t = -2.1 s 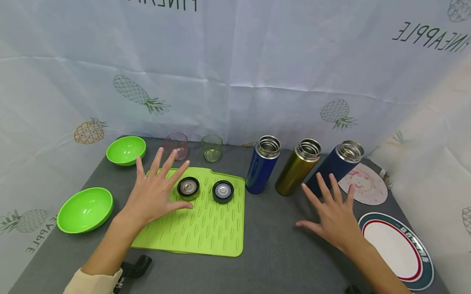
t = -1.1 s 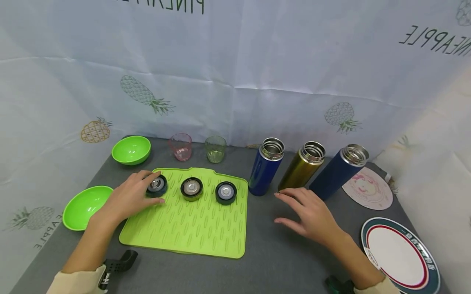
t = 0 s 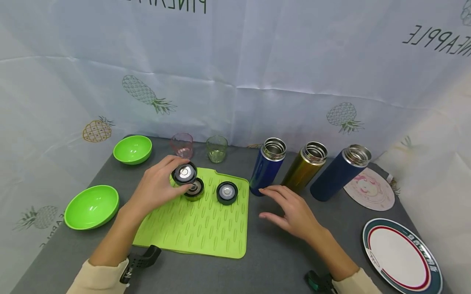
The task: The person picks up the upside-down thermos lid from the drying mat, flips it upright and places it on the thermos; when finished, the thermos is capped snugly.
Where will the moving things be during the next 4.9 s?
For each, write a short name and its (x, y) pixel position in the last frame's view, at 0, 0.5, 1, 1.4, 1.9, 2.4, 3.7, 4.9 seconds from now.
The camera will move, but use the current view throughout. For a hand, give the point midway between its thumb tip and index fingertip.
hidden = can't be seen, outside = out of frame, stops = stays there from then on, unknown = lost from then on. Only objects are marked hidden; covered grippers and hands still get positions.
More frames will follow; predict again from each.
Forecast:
glossy blue thermos lid: (185, 173) (219, 180) (235, 187) (241, 191) (244, 190) (244, 188) (245, 185) (236, 188)
left hand: (188, 175) (221, 182) (236, 188) (242, 194) (241, 188) (236, 188) (241, 191) (234, 197)
right hand: (260, 206) (258, 198) (250, 193) (248, 196) (250, 195) (252, 197) (254, 193) (274, 171)

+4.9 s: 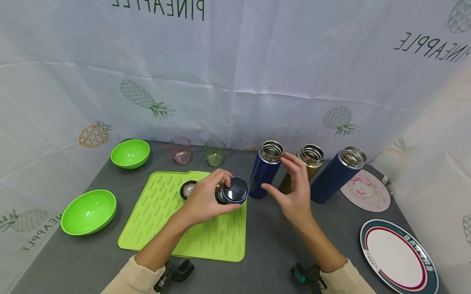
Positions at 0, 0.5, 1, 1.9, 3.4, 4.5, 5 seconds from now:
glossy blue thermos lid: (235, 190) (234, 191) (233, 187) (240, 146) (246, 158) (244, 158) (242, 160)
glossy blue thermos: (265, 170) (265, 170) (264, 170) (259, 172) (258, 176) stops
left hand: (233, 200) (231, 200) (230, 196) (236, 153) (247, 163) (251, 164) (252, 167)
right hand: (272, 173) (270, 171) (269, 171) (260, 171) (256, 175) stops

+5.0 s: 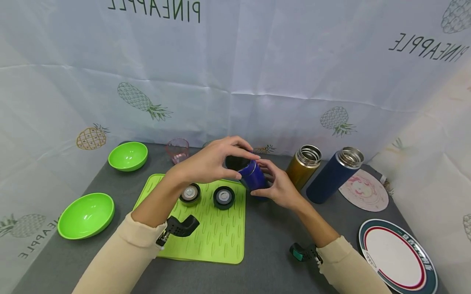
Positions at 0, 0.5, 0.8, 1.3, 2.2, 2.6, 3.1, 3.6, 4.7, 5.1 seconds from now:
glossy blue thermos lid: (239, 161) (238, 162) (239, 161) (240, 161) (238, 162) (238, 161) (239, 161) (240, 161) (246, 158) (260, 149)
left hand: (250, 168) (248, 169) (250, 168) (251, 165) (246, 170) (247, 169) (248, 168) (250, 166) (250, 166) (226, 155)
right hand: (252, 177) (252, 177) (252, 177) (252, 177) (251, 177) (251, 177) (252, 178) (252, 177) (255, 175) (260, 171)

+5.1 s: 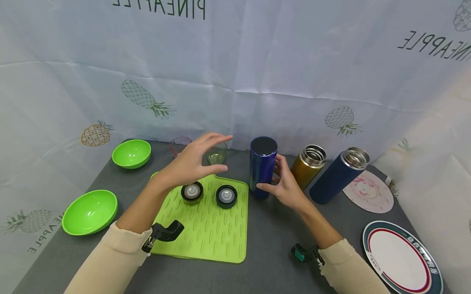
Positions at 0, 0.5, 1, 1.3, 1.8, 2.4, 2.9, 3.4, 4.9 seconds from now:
glossy blue thermos lid: (263, 149) (272, 147) stops
gold thermos lid: (192, 193) (192, 193) (192, 192) (192, 192) (195, 181) (228, 180) (244, 186) (249, 184) (250, 183)
left hand: (229, 154) (198, 178) (194, 193) (194, 194) (197, 183) (229, 181) (245, 188) (245, 180) (243, 183)
right hand: (263, 170) (266, 169) (267, 169) (268, 169) (279, 177) (272, 182) (255, 189) (259, 189) (259, 186)

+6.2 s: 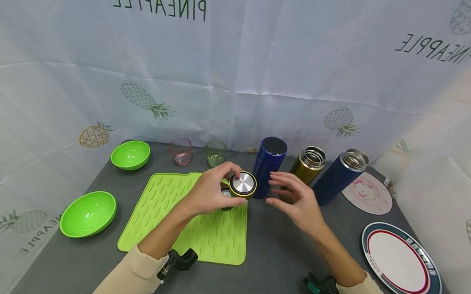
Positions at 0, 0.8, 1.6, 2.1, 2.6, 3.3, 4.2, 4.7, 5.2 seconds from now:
gold thermos lid: (243, 185) (238, 186) (238, 186) (247, 180) (273, 178) (282, 181) (281, 185) stops
gold thermos: (306, 167) (306, 167) (301, 176) (302, 186) (296, 196) (294, 204) stops
left hand: (242, 192) (236, 194) (237, 193) (245, 189) (273, 188) (281, 192) (288, 192) (287, 197) (287, 198)
right hand: (271, 190) (318, 172) (303, 178) (305, 187) (299, 197) (294, 200) stops

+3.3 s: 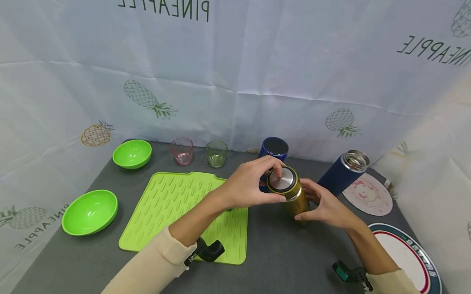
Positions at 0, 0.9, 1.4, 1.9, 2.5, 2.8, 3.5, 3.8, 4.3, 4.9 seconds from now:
left hand: (282, 192) (289, 192) (289, 197) (288, 198) (291, 195) (287, 198) (292, 192) (291, 195) stops

